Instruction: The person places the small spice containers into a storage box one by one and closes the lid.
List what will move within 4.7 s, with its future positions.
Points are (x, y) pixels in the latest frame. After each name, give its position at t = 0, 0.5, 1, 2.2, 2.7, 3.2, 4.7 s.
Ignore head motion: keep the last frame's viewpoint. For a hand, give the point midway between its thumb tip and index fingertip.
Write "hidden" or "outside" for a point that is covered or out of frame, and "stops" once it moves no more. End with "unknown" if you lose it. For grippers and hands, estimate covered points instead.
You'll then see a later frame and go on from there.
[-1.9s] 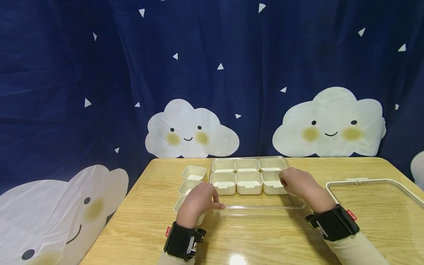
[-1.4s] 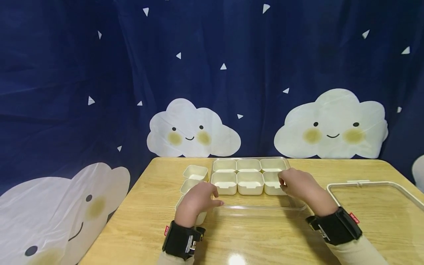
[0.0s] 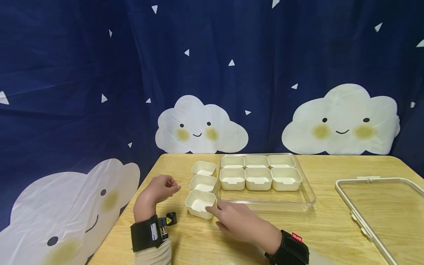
small cream spice container: (200, 203) (200, 203) (209, 218) (216, 225) (233, 189) (241, 179) (235, 187)
left hand: (179, 189) (181, 189) (183, 189) (197, 190) (202, 184) (219, 194) (222, 195)
right hand: (215, 217) (217, 218) (224, 228) (232, 231) (249, 199) (255, 189) (249, 195)

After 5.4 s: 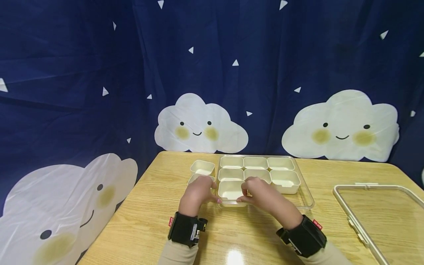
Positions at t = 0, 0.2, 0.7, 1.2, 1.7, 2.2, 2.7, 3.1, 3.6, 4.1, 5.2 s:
left hand: (218, 200) (218, 199) (219, 198) (219, 197) (219, 198) (218, 200) (219, 198) (219, 198) (220, 197) (217, 189) (191, 181)
right hand: (244, 200) (243, 202) (243, 203) (243, 203) (243, 202) (250, 198) (250, 198) (249, 197) (250, 197) (249, 192) (304, 177)

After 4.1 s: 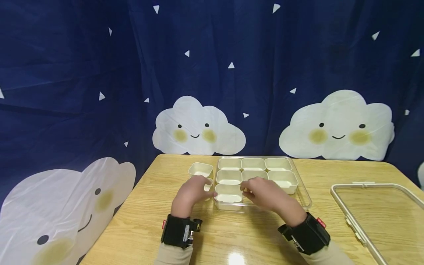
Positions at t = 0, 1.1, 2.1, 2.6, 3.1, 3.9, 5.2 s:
small cream spice container: (229, 197) (245, 201) stops
small cream spice container: (205, 185) (205, 185) (208, 188) (202, 181) (205, 178) (213, 177) (247, 180)
left hand: (215, 190) (189, 183) (190, 186) (183, 179) (184, 177) (191, 175) (214, 176)
right hand: (247, 193) (301, 177) stops

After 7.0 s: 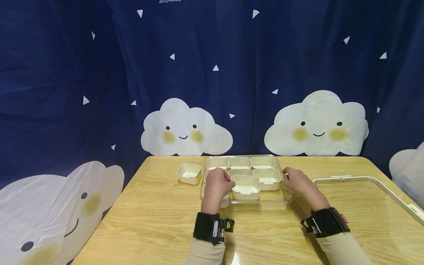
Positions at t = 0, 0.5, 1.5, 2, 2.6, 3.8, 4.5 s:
left hand: (232, 184) (230, 188) (229, 192) (230, 192) (229, 191) (214, 173) (182, 173)

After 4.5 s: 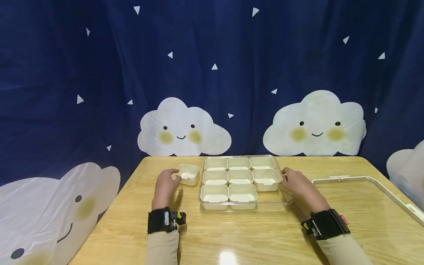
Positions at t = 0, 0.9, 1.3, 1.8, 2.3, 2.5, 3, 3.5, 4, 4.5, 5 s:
small cream spice container: (188, 174) (186, 177) (185, 182) (186, 185) (186, 187) (187, 186) (188, 179) (190, 177) (206, 173) (228, 175) (244, 178)
left hand: (180, 174) (181, 182) (178, 183) (174, 182) (176, 184) (176, 184) (175, 178) (175, 176) (190, 173) (210, 174) (226, 176)

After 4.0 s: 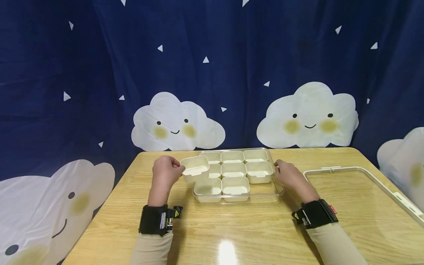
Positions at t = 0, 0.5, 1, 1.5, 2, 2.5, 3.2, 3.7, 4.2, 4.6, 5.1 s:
small cream spice container: (195, 169) (215, 169) (231, 173) (251, 176) (252, 178) (254, 183) (255, 191) stops
clear plastic storage box: (237, 177) (234, 178) (233, 179) (230, 179) (227, 179) stops
left hand: (183, 168) (202, 169) (218, 171) (235, 173) (236, 176) (239, 180) (241, 186) (238, 186) (240, 185) (242, 185) (246, 186)
right hand: (277, 167) (275, 171) (274, 174) (271, 173) (268, 173) stops

